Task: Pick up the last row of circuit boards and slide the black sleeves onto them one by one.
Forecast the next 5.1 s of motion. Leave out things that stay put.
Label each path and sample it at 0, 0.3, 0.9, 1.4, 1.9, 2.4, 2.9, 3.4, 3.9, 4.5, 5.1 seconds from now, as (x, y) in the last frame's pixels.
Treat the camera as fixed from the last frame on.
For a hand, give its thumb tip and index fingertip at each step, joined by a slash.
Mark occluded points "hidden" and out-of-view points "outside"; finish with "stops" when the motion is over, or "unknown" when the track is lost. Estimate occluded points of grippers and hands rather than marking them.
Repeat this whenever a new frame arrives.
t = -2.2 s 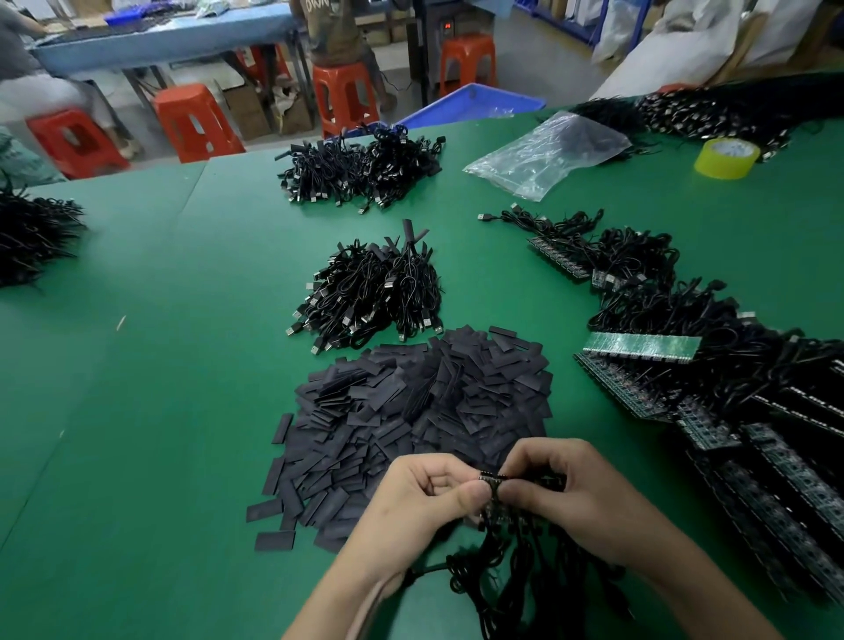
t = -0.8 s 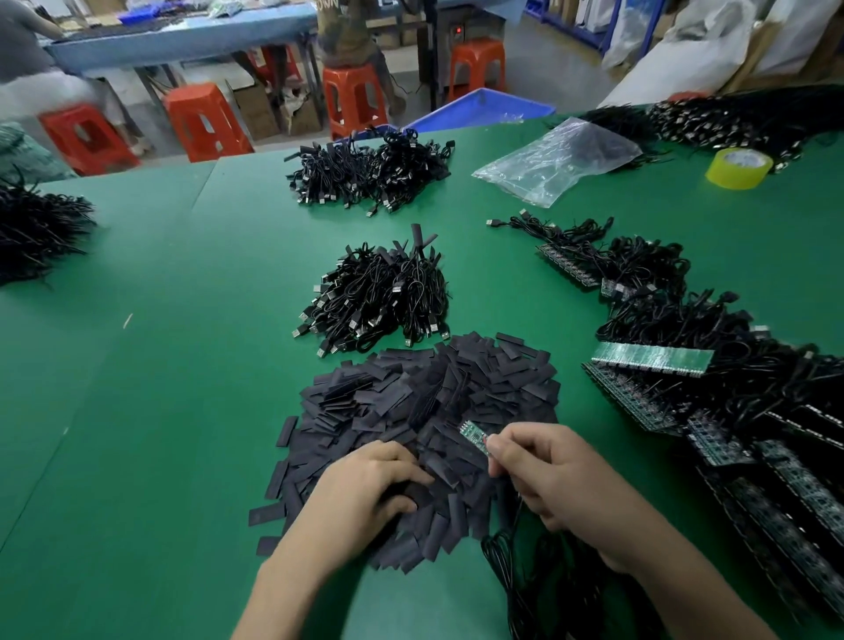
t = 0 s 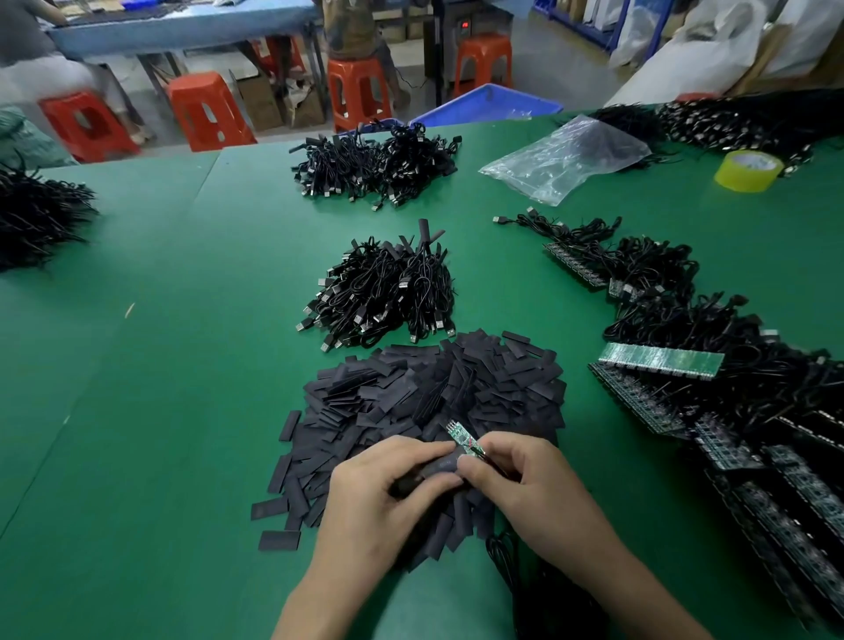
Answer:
row of circuit boards with black cables: (541, 581) (541, 581) (541, 581) (541, 581) (541, 581) (541, 581) (541, 581) (541, 581) (541, 581) (541, 581) (561, 552)
small circuit board with black cable: (464, 438) (468, 449) (466, 461) (474, 485) (475, 477) (480, 463) (484, 455) (484, 455) (493, 408) (412, 231) hidden
black sleeve: (438, 465) (427, 448) (439, 458) (449, 488) (449, 476) (456, 465) (461, 447) (462, 450) (476, 392) (402, 208) hidden
left hand: (459, 474)/(455, 442) (429, 456)/(429, 433) (438, 466)/(442, 441) (463, 493)/(468, 461) (462, 484)/(461, 460) (469, 475)/(468, 450) (453, 463)/(439, 429) (452, 466)/(439, 434) (537, 518)/(548, 485) (400, 269)/(398, 269) (506, 470)/(504, 453)
right hand: (456, 456)/(462, 480) (484, 442)/(499, 486) (474, 462)/(512, 503) (470, 479)/(488, 522) (479, 481)/(498, 494) (495, 468)/(494, 466) (499, 459)/(497, 457) (495, 459)/(496, 461) (495, 421)/(504, 424) (527, 431)/(529, 401) (521, 479)/(531, 469)

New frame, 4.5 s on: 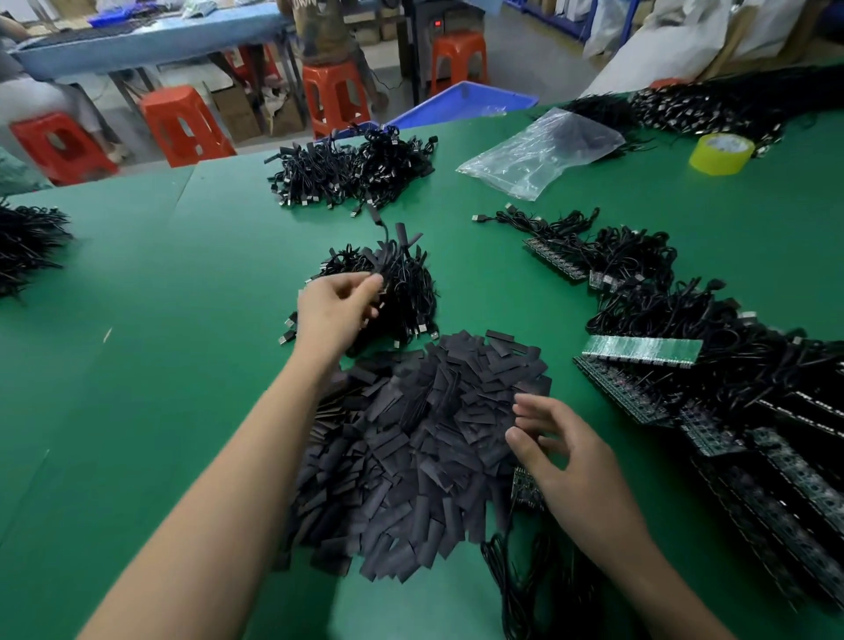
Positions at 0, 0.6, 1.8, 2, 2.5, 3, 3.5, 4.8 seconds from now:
row of circuit boards with black cables: (543, 554) (542, 558) (540, 579) (548, 581) (507, 607) stops
small circuit board with black cable: hidden hidden (493, 517) (489, 518) (474, 464) (496, 422) (478, 436) (449, 475)
black sleeve: hidden hidden hidden hidden hidden hidden (451, 476) (413, 474)
left hand: (375, 276)/(374, 276) (493, 472)/(491, 455) (512, 525)/(498, 531) (505, 524)/(498, 529) (484, 477)/(472, 479) (479, 456)/(477, 428) (454, 462)/(464, 459) (421, 483)/(421, 459)
right hand: (509, 433)/(511, 401) (509, 480)/(518, 469) (500, 515)/(500, 511) (497, 522)/(499, 517) (482, 500)/(460, 484) (511, 436)/(519, 476) (467, 465)/(492, 488) (465, 474)/(496, 522)

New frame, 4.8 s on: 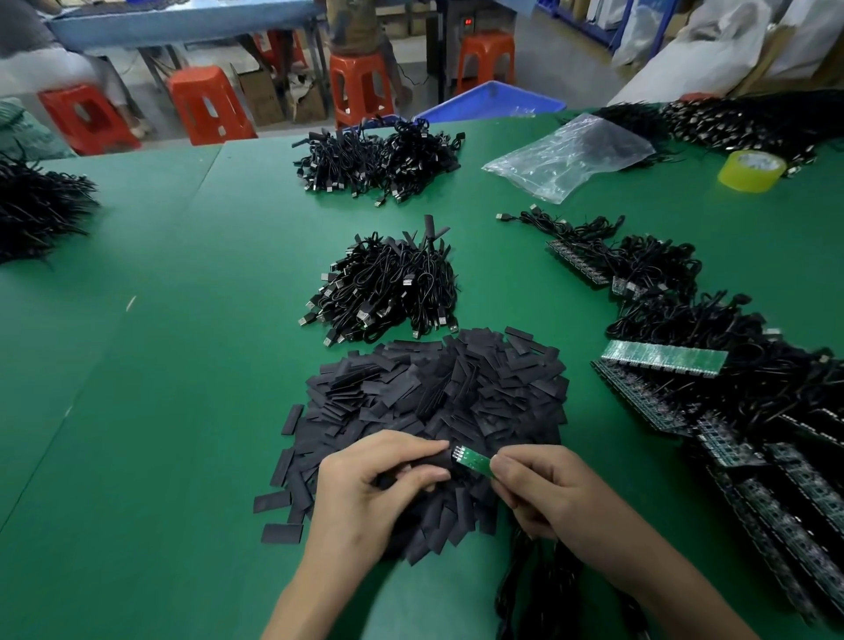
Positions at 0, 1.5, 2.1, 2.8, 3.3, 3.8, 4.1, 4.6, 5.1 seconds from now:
small circuit board with black cable: (472, 461) (478, 491) (477, 487) (484, 475) (485, 452) (484, 450) (484, 451) (483, 450) (476, 450)
black sleeve: (435, 458) (448, 492) (443, 492) (458, 479) (461, 444) (459, 439) (458, 442) (454, 443) (458, 449)
left hand: (442, 467)/(445, 444) (464, 507)/(468, 478) (466, 506)/(471, 472) (474, 485)/(475, 451) (451, 456)/(446, 424) (445, 453)/(430, 412) (450, 461)/(436, 419) (441, 460)/(430, 418) (468, 455)/(466, 439)
right hand: (489, 461)/(517, 510) (480, 491)/(502, 531) (487, 488)/(486, 491) (487, 481)/(488, 492) (487, 465)/(487, 473) (482, 460)/(485, 471) (480, 462)/(486, 472) (485, 454)/(485, 461) (482, 449)/(487, 455)

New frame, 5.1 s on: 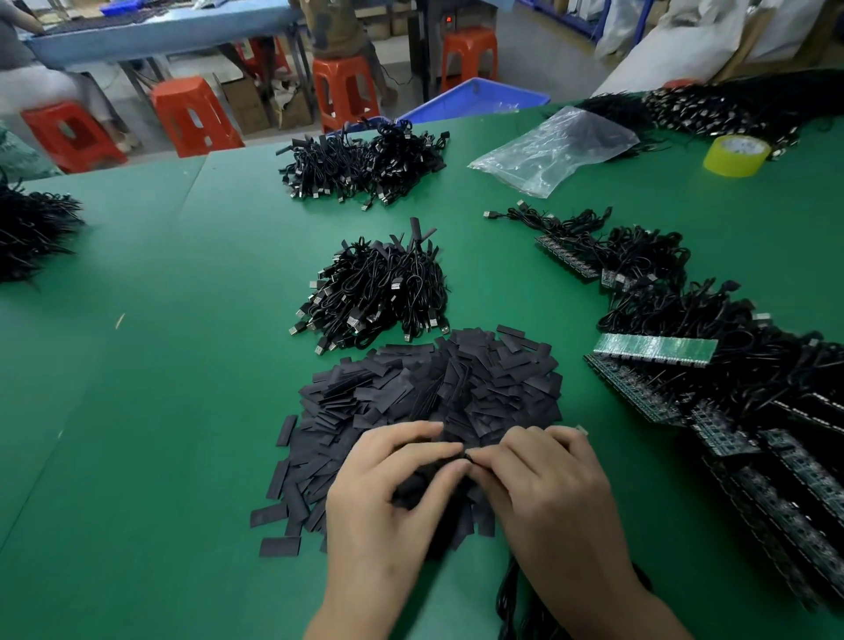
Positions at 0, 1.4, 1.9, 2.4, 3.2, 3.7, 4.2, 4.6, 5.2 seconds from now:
row of circuit boards with black cables: (522, 594) (522, 594) (522, 594) (522, 594) (542, 534) (544, 530) (536, 540) (534, 542) (567, 538)
small circuit board with black cable: (466, 455) (481, 443) (479, 446) (487, 438) (350, 248) stops
small circuit board with black cable: hidden hidden hidden hidden hidden (508, 470) (496, 477) (488, 490) (479, 487)
black sleeve: (451, 453) (458, 441) (455, 441) (459, 395) (335, 240) stops
left hand: (459, 460)/(456, 443) (440, 465)/(438, 446) (442, 459)/(435, 431) (501, 465)/(509, 429) (474, 393)/(466, 372) (509, 485)/(518, 471) (494, 483)/(497, 475) (487, 492)/(488, 492) (486, 490)/(484, 483)
right hand: (473, 453)/(479, 458) (476, 453)/(488, 459) (472, 456)/(488, 462) (482, 389)/(470, 397) (505, 474)/(526, 455) (513, 477)/(523, 466) (504, 477)/(510, 479) (489, 492)/(502, 499) (524, 475)/(530, 471)

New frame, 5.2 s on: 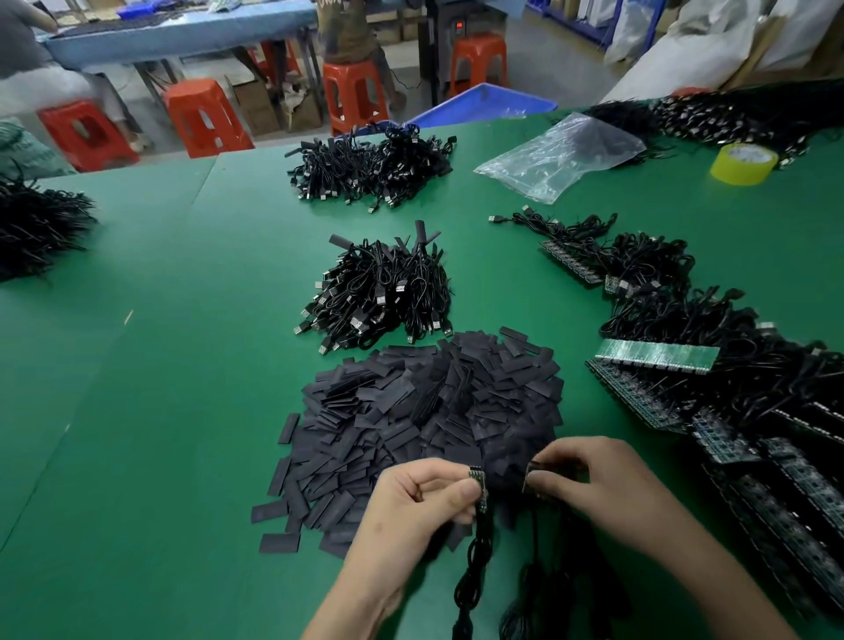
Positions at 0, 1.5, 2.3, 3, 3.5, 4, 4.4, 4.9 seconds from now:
row of circuit boards with black cables: (564, 541) (527, 598) stops
small circuit board with black cable: (477, 488) (479, 427) (477, 446) (470, 468) (474, 502) (474, 484) (476, 482) (475, 467)
black sleeve: hidden (441, 456) (424, 454) (435, 463) (446, 499) (447, 485) (454, 485) (450, 473)
left hand: (484, 491)/(482, 485) (439, 465)/(445, 441) (431, 464)/(432, 438) (438, 472)/(442, 447) (454, 503)/(465, 474) (459, 489)/(463, 467) (469, 490)/(475, 467) (463, 483)/(466, 454)
right hand: (523, 478)/(529, 474) (474, 441)/(471, 473) (490, 452)/(492, 495) (480, 466)/(511, 507) (477, 490)/(511, 519) (479, 490)/(492, 501) (476, 487)/(487, 497) (482, 475)/(483, 467)

